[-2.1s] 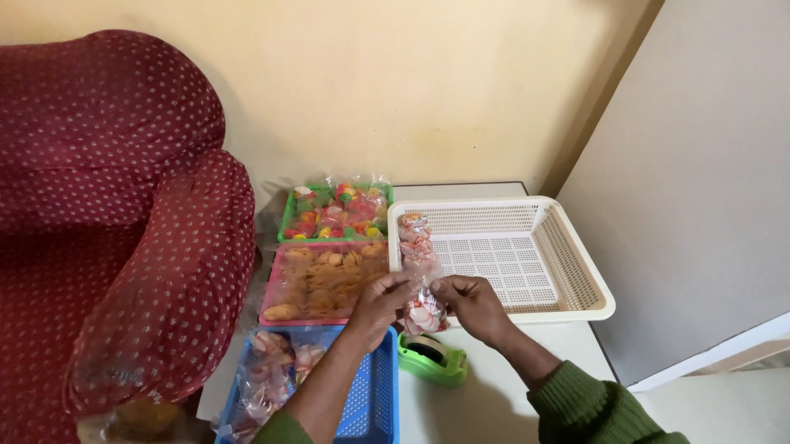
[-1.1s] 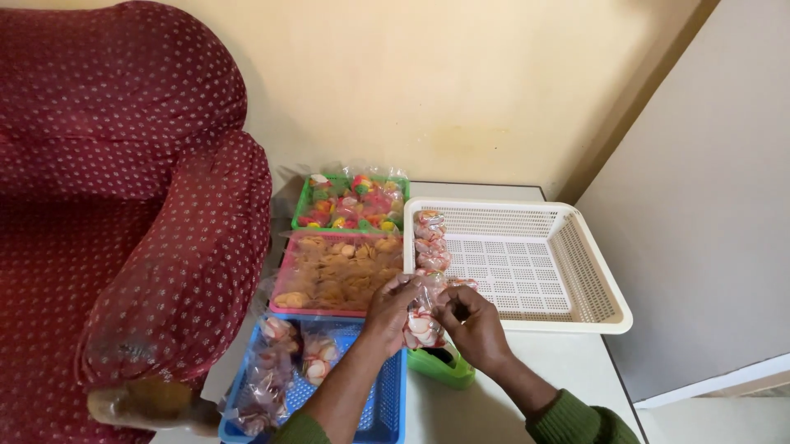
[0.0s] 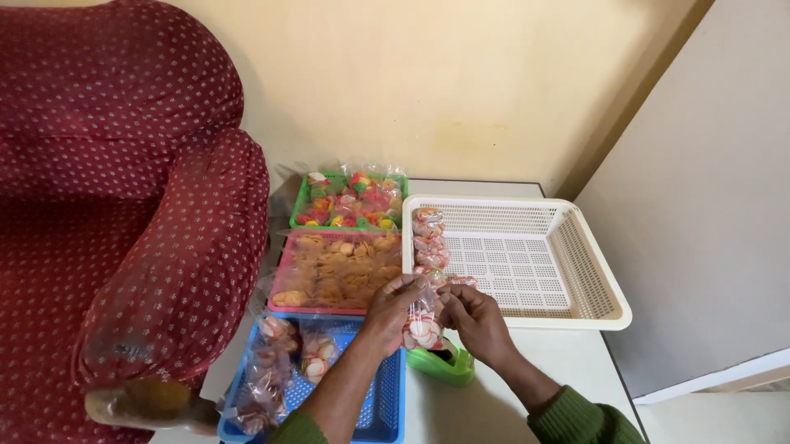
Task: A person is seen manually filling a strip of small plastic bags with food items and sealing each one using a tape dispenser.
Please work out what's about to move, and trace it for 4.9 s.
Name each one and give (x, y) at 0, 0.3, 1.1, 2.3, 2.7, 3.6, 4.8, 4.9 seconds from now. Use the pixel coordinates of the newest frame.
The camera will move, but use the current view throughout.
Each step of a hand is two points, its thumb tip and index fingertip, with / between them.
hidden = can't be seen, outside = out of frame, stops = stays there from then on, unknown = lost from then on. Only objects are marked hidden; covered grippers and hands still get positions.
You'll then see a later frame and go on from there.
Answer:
small clear plastic bag of red and white snacks: (422, 323) (423, 325) (430, 319) (447, 329) stops
left hand: (429, 282)/(429, 281) (430, 283)/(427, 281) (443, 295)/(436, 293) (442, 312)/(440, 310) (446, 302)/(440, 310) (439, 299)/(444, 299) stops
right hand: (442, 299)/(436, 300) (429, 310)/(430, 314) (436, 298)/(438, 305) (461, 289)/(458, 290) (452, 291)/(451, 290) (442, 300)/(437, 289) (449, 293)/(447, 295) (445, 295)/(445, 296)

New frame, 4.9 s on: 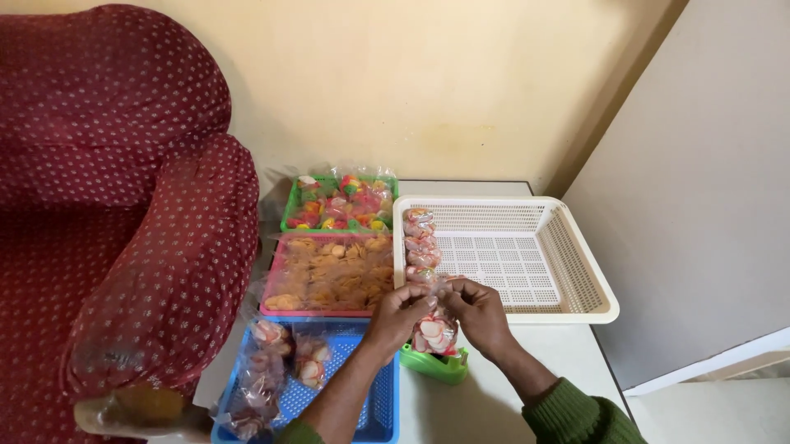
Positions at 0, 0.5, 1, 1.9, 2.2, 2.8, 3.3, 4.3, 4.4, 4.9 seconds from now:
small clear plastic bag of red and white snacks: (434, 328) (432, 333) (432, 333) (430, 326) (430, 328) (430, 323) (426, 320) (426, 296) stops
left hand: (436, 300)/(435, 294) (432, 303)/(434, 295) (432, 306)/(434, 297) (431, 303)/(425, 292) (436, 308)/(425, 296) (429, 301)/(441, 298) (421, 295)/(441, 291) (427, 298)/(430, 278) stops
right hand: (438, 293)/(437, 294) (438, 297)/(436, 293) (446, 304)/(432, 302) (431, 312)/(431, 302) (435, 308)/(439, 305) (438, 301)/(435, 305) (440, 304)/(438, 309) (434, 295)/(439, 307) stops

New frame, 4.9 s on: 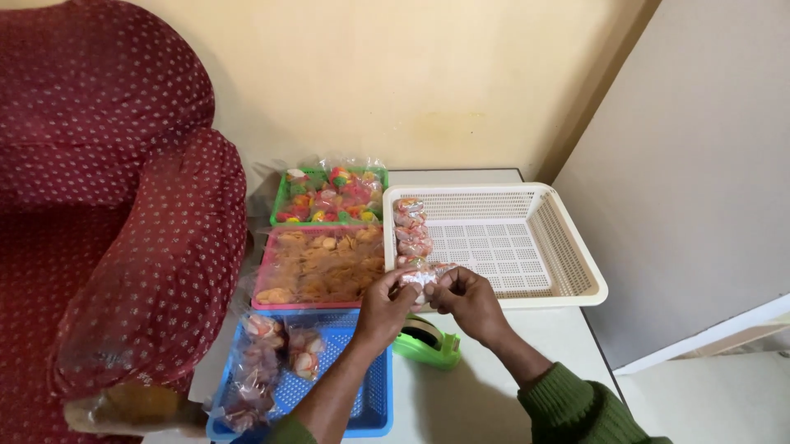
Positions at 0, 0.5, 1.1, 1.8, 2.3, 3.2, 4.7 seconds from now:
right hand: (425, 287)/(437, 292) (459, 333)/(453, 335) (452, 339)/(451, 342) (462, 343)/(463, 348) (464, 345)/(464, 349) (464, 349)/(467, 356) (438, 312)/(436, 315)

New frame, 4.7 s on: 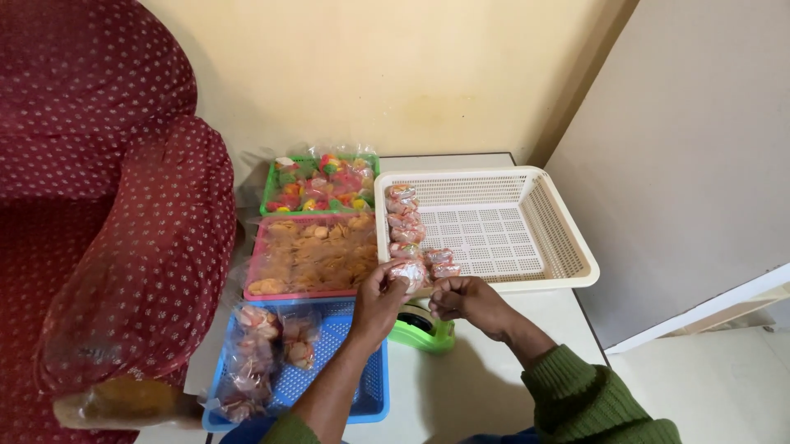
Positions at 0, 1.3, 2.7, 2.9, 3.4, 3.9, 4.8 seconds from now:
small clear plastic bag of red and white snacks: (409, 275) (418, 278) (416, 273) (410, 274) (421, 277) (433, 264) (439, 231)
left hand: (408, 277)/(408, 259) (420, 290)/(421, 260) (411, 277)/(411, 259) (406, 273)/(402, 264) (417, 280)/(419, 264) (428, 270)/(422, 253) (440, 234)/(438, 233)
right hand: (432, 297)/(430, 300) (430, 285)/(427, 289) (419, 290)/(423, 286) (418, 286)/(423, 282) (420, 285)/(424, 288) (436, 281)/(434, 262) (448, 238)/(448, 225)

